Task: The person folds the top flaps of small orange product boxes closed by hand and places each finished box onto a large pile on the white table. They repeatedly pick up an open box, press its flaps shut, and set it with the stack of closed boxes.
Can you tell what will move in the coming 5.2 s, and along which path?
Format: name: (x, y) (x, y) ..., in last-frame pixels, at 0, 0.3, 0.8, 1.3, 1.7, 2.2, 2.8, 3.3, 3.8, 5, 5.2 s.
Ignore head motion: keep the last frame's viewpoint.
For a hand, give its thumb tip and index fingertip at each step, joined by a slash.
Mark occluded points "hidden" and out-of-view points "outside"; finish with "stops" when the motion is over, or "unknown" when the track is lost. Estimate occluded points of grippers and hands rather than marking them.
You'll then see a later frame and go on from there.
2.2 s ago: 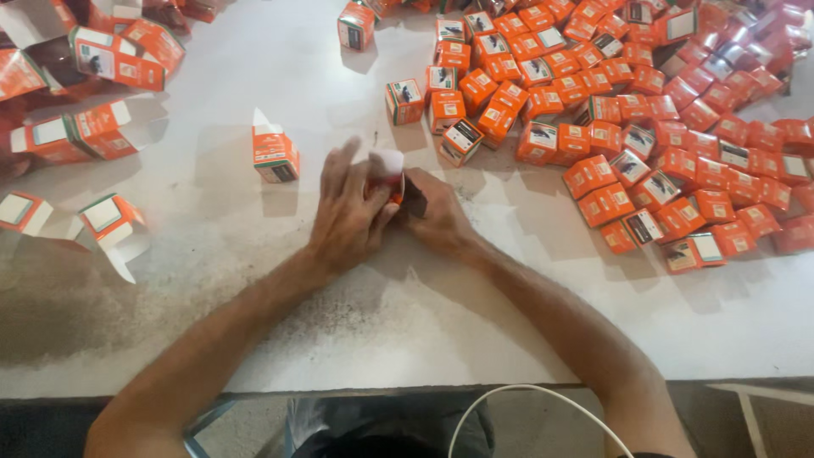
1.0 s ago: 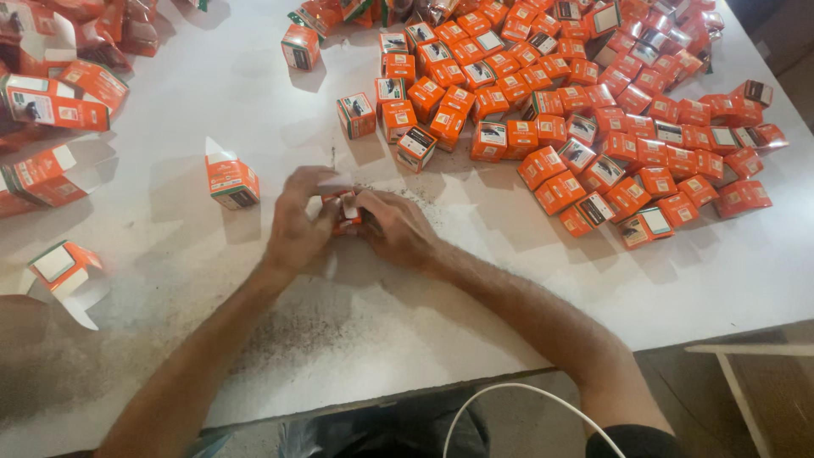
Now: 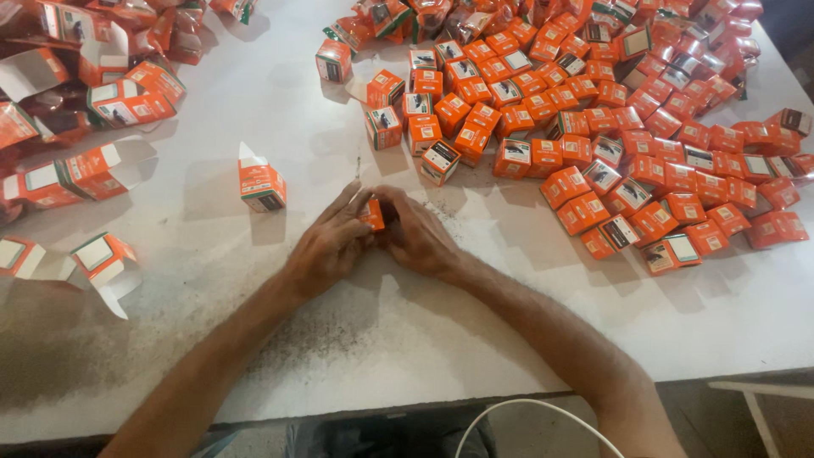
small orange product box: (371, 214) (405, 176) (424, 162) stops
small orange product box: (262, 186) (262, 186) (368, 204) (369, 211) (362, 215) (374, 217) (381, 215) (369, 212) (363, 217) (370, 217) (387, 197)
orange and clear plastic packet: hidden hidden hidden hidden (125, 105) (315, 176) (371, 204) (371, 214) hidden hidden hidden
left hand: (364, 238)/(368, 228) (321, 195)/(306, 173) (369, 219)/(359, 199) (86, 122)/(12, 87) (215, 134)/(168, 91) (329, 204)/(311, 193) (373, 227)/(374, 204) (367, 215)/(360, 189) (349, 208)/(358, 207) (369, 240)/(370, 226) (346, 202)/(335, 178)
right hand: (380, 238)/(379, 190) (403, 195)/(410, 159) (372, 225)/(372, 186) (367, 229)/(380, 186) (363, 230)/(373, 186) (371, 235)/(380, 213) (376, 234)/(376, 200) (375, 236)/(383, 190) (378, 236)/(368, 206) (373, 236)/(376, 187) (389, 211)/(393, 173)

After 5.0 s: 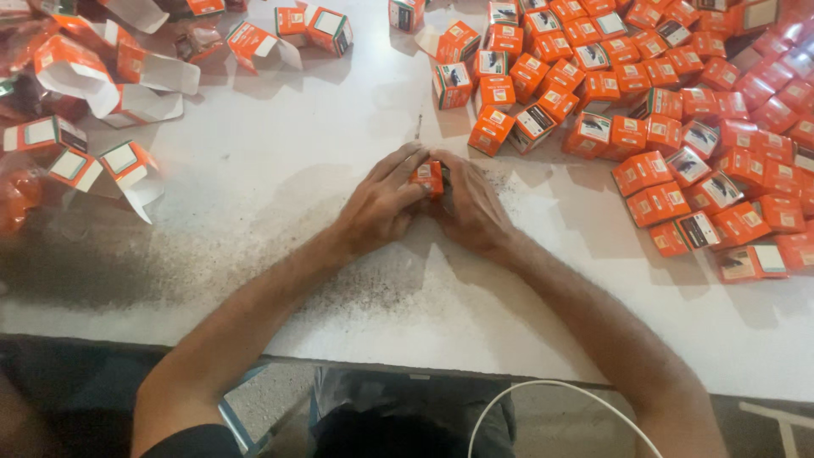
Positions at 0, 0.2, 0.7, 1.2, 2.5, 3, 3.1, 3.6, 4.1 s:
small orange product box: (429, 179) (448, 162) (488, 121) stops
small orange product box: (329, 29) (329, 29) (367, 50) (444, 159) (419, 181) (434, 189) (428, 187) (418, 179) (417, 180)
small orange product box: (290, 22) (290, 22) (327, 13) (391, 76) stops
orange and clear plastic packet: hidden hidden hidden hidden (375, 159) (426, 188) (424, 188) hidden hidden
left hand: (422, 204)/(425, 189) (404, 162)/(396, 136) (385, 44)/(373, 2) (329, 86)/(329, 10) (374, 171)/(357, 157) (416, 196)/(423, 179) (413, 194)/(421, 181) (414, 167)/(417, 158) (411, 166)/(411, 164)
right hand: (426, 200)/(438, 150) (445, 177)/(456, 137) (461, 154)/(479, 119) (436, 182)/(452, 134) (418, 213)/(424, 171) (416, 207)/(432, 161) (420, 206)/(434, 162) (425, 208)/(428, 167) (419, 205)/(421, 172)

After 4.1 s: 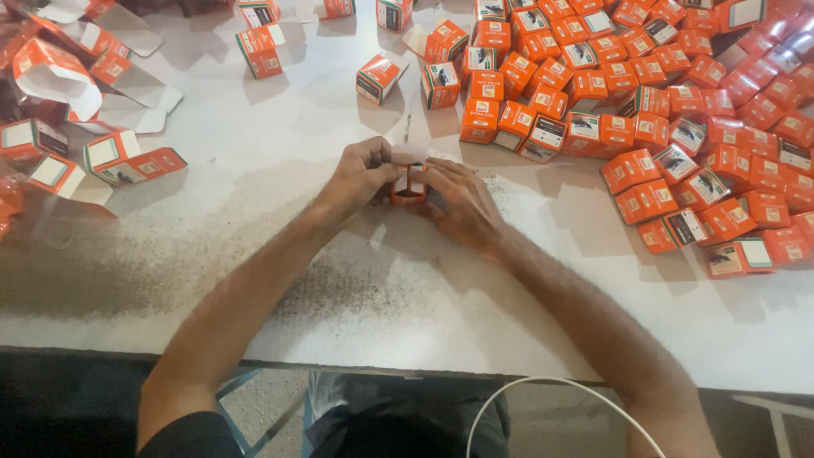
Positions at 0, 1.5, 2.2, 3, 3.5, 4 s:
small orange product box: (408, 183) (509, 106) (530, 136) stops
small orange product box: (378, 79) (382, 77) (443, 144) (444, 148) stops
left hand: (402, 169)/(402, 166) (394, 102)/(372, 57) (247, 20)/outside outside outside (226, 2)/outside
right hand: (411, 208)/(412, 175) (471, 142)/(482, 106) (427, 181)/(446, 138) (429, 183)/(449, 141) stops

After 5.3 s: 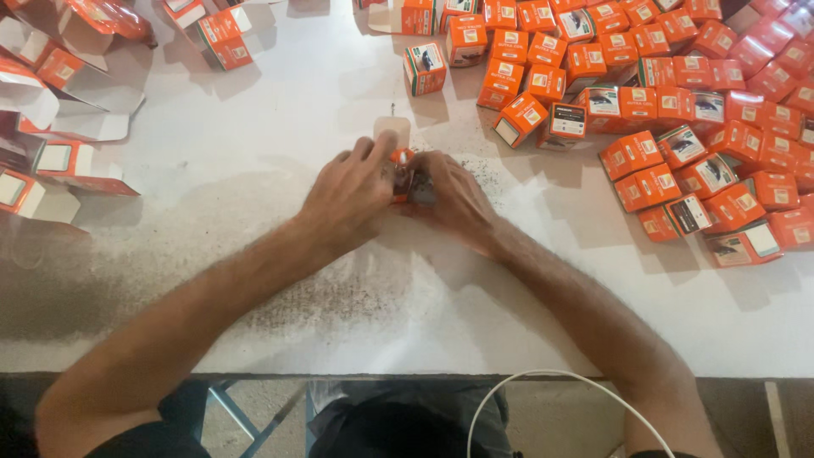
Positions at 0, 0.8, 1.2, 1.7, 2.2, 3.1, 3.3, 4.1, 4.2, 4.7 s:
small orange product box: (407, 178) (399, 177) (396, 181) (406, 176) (427, 142) (515, 123) stops
small orange product box: hidden hidden (250, 109) (250, 109) (250, 109) (417, 147) (402, 167) (406, 180) (403, 180) (390, 174)
orange and clear plastic packet: (117, 19) (117, 19) (117, 19) (117, 19) (117, 19) (171, 69) (181, 78) (385, 177) (386, 173) hidden
left hand: (374, 202)/(381, 180) (395, 168)/(378, 141) (390, 164)/(391, 161) (396, 194)/(395, 176) (367, 174)/(361, 145) unknown
right hand: (396, 208)/(411, 162) (408, 203)/(405, 162) (402, 202)/(406, 174) (411, 198)/(427, 162) (412, 168)/(434, 118) (405, 174)/(423, 128) (397, 189)/(404, 146) (401, 205)/(398, 167) (399, 205)/(398, 167) (397, 204)/(403, 157)

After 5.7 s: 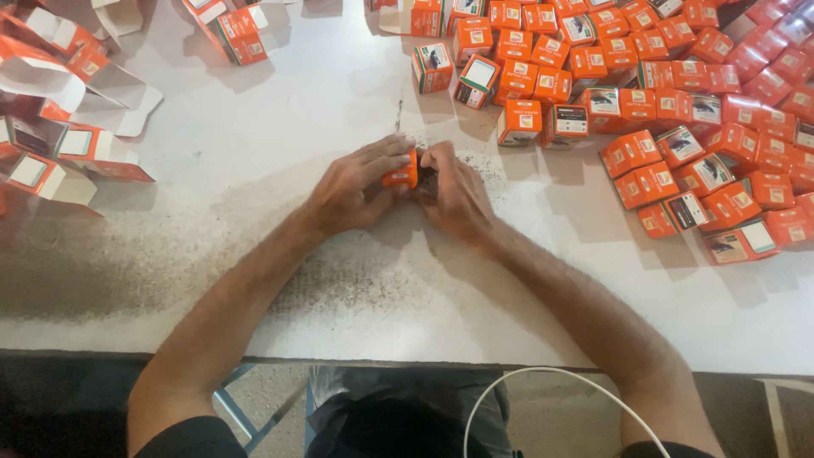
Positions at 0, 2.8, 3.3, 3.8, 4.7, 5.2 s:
small orange product box: hidden (397, 78) (397, 78) (403, 107) (442, 204) (439, 199)
orange and clear plastic packet: hidden (318, 81) (318, 81) (318, 81) (386, 206) (427, 211)
left hand: (396, 188)/(403, 165) (193, 43)/outside unknown
right hand: (402, 191)/(428, 160) (361, 24)/outside (383, 111)/(386, 55) (410, 138)/(408, 84) (426, 224)/(429, 192) (435, 225)/(430, 185)

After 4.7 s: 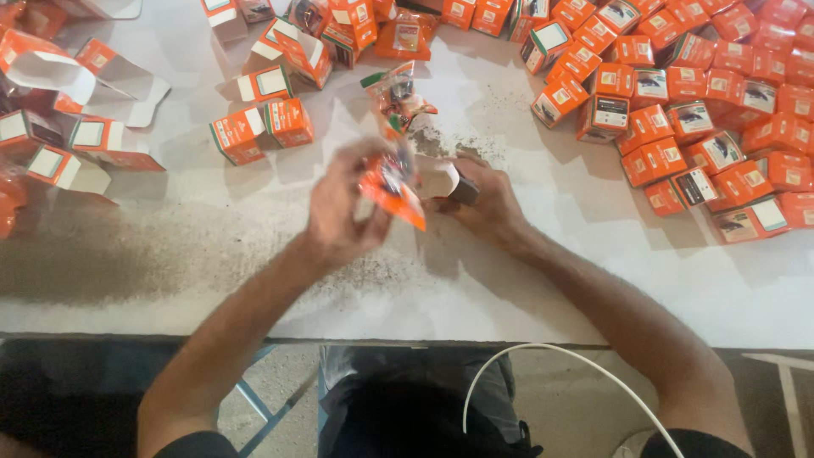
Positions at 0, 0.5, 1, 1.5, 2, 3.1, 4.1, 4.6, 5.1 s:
small orange product box: (448, 186) (444, 180) (437, 176) (428, 183) (436, 185) (533, 74) stops
small orange product box: (298, 53) (298, 53) (298, 53) (298, 53) (298, 53) (436, 133) (472, 171) (467, 164) (453, 159)
orange and clear plastic packet: (392, 188) (433, 193) (439, 183) hidden hidden hidden hidden hidden hidden
orange and clear plastic packet: (398, 95) (398, 95) (398, 95) (398, 95) (398, 95) (398, 95) (462, 169) (457, 167) (452, 168)
left hand: (390, 185)/(380, 167) (439, 221)/(439, 170) (429, 170)/(432, 152) (419, 171)/(423, 170) (427, 203)/(433, 178) (408, 129)/(402, 110) (455, 185)/(466, 163) (446, 174)/(456, 155) (444, 159)/(451, 148)
right hand: (433, 207)/(435, 174) (442, 207)/(436, 167) (437, 208)/(452, 158) (437, 208)/(432, 177) (439, 208)/(458, 164) (467, 180)/(478, 116) (449, 193)/(456, 164) (449, 195)/(461, 167) (447, 192)/(464, 141)

